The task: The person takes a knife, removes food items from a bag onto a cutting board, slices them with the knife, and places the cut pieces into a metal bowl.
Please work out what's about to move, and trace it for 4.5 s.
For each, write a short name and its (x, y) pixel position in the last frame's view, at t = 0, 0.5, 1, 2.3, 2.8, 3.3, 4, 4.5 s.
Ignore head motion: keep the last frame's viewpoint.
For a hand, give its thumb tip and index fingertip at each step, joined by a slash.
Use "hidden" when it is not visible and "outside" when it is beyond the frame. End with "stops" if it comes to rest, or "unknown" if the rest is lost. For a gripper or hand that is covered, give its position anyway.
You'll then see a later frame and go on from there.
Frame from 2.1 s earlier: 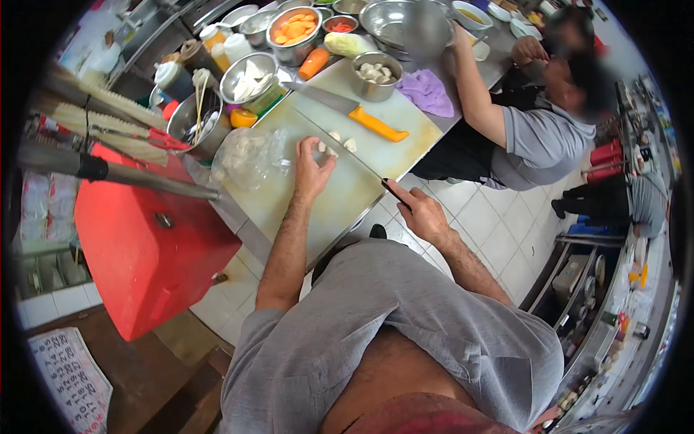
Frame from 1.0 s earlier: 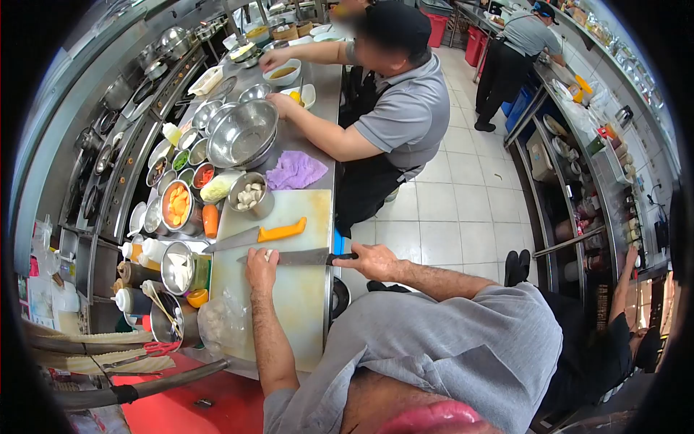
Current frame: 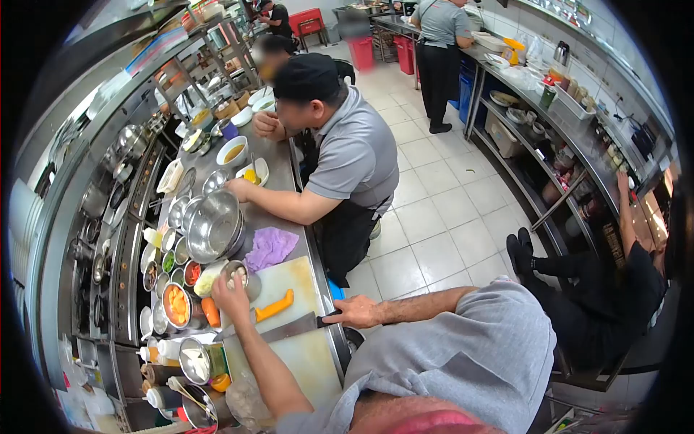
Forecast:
black-handled chef's knife: (295, 327) (273, 329) (270, 331) (277, 330) stops
left hand: (237, 276)/(225, 273) (275, 388)/(261, 393) (273, 383)/(261, 382) (259, 403)/(261, 404) (258, 409)/(246, 410) (264, 404)/(236, 404) (259, 401)/(235, 396) (264, 368)/(249, 360)
right hand: (346, 326)/(324, 321) (321, 335)/(299, 328) (306, 343)/(289, 340) (263, 392)/(258, 391) (268, 395)/(264, 393) (255, 391)/(252, 386) (271, 390)/(264, 387) (292, 376)/(280, 379)

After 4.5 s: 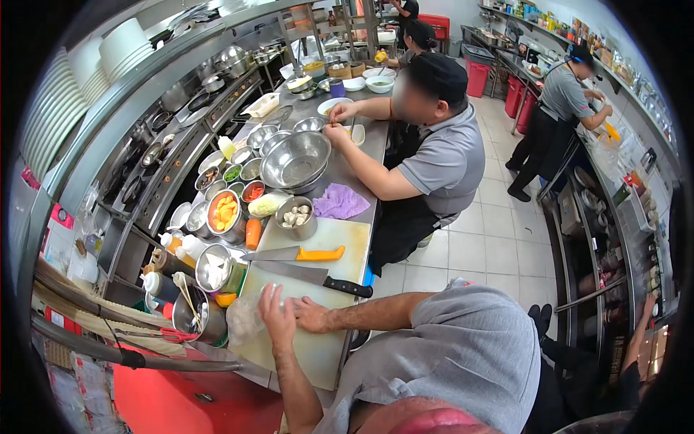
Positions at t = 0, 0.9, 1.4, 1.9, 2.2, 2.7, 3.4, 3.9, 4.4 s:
black-handled chef's knife: (312, 276) (305, 275) (315, 275) (326, 289) (331, 291) (327, 292) (318, 279) (318, 262) (304, 279)
handful of white mushrooms: hidden (300, 293) (300, 292) (301, 292) (300, 294) (297, 296) (295, 293) (313, 286) (284, 205)
left hand: (285, 302)/(275, 288) (307, 309)/(290, 298) (310, 296)/(292, 288) (307, 297)/(292, 290) (306, 296)/(292, 290) (304, 295)/(293, 290) (304, 293)/(286, 285) (316, 284)/(308, 281) (289, 204)/(281, 203)
right hand: (301, 324)/(288, 321) (339, 294)/(326, 272) (356, 293)/(338, 276) (382, 304)/(359, 290) (389, 306)/(366, 292) (382, 306)/(359, 293) (373, 295)/(350, 283) (368, 271)/(351, 258) (340, 275)/(323, 271)

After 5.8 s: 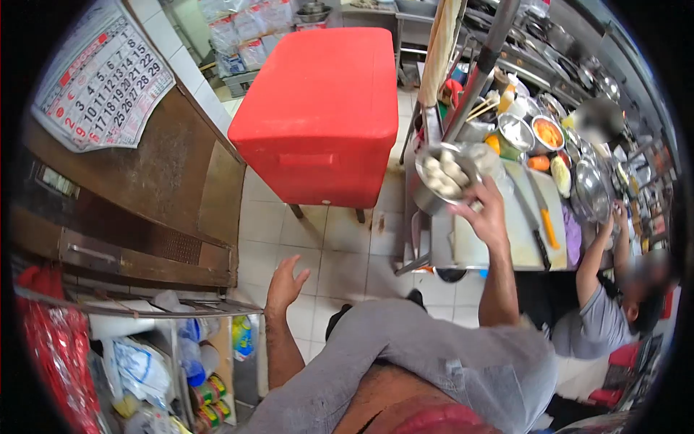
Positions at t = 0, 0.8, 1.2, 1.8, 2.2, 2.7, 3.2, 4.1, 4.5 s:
small steel bowl of cut mushrooms: (446, 178) (308, 58) (305, 49) (345, 33) (346, 25) (357, 28) (393, 21) (525, 59) (547, 115)
left hand: (308, 273)/(299, 256) (195, 219)/(189, 217) (184, 161)/(183, 156) (213, 97)/(215, 94) (248, 60)/(250, 57) (299, 37)/(305, 35) (356, 31)/(363, 31) (443, 45)/(447, 47) (440, 66)/(438, 66)
right hand: (449, 210)/(467, 200) (299, 64)/(311, 57) (291, 54)/(303, 47) (332, 35)/(347, 33) (337, 27)/(347, 28) (351, 31)/(357, 33) (385, 23)/(385, 25) (523, 60)/(523, 67) (545, 115)/(548, 121)

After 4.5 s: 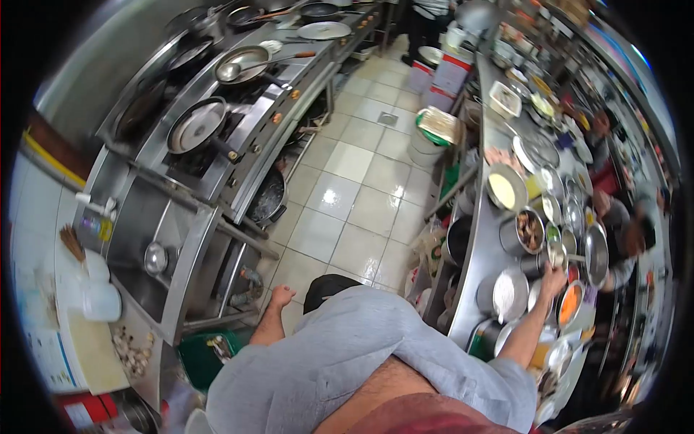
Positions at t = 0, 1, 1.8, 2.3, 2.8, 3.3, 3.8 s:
small steel bowl of cut mushrooms: (549, 257) hidden (547, 220) hidden hidden hidden hidden
white rectangular plastic tray of seafood: (504, 99) (504, 99) (504, 99) (504, 97) (505, 105) (500, 87) (414, 85)
left hand: (296, 293)/(289, 289) (253, 243)/(253, 252) (264, 245)/(262, 249) (324, 209)/(319, 212) (327, 227)/(323, 232) (327, 235)/(322, 240) (342, 120)/(340, 123)
right hand: (548, 262)/(554, 265) (365, 117)/(367, 112) (432, 82)/(439, 81) (509, 107)/(510, 112) (495, 114)/(502, 114) (496, 87)/(498, 90) (442, 79)/(440, 70)

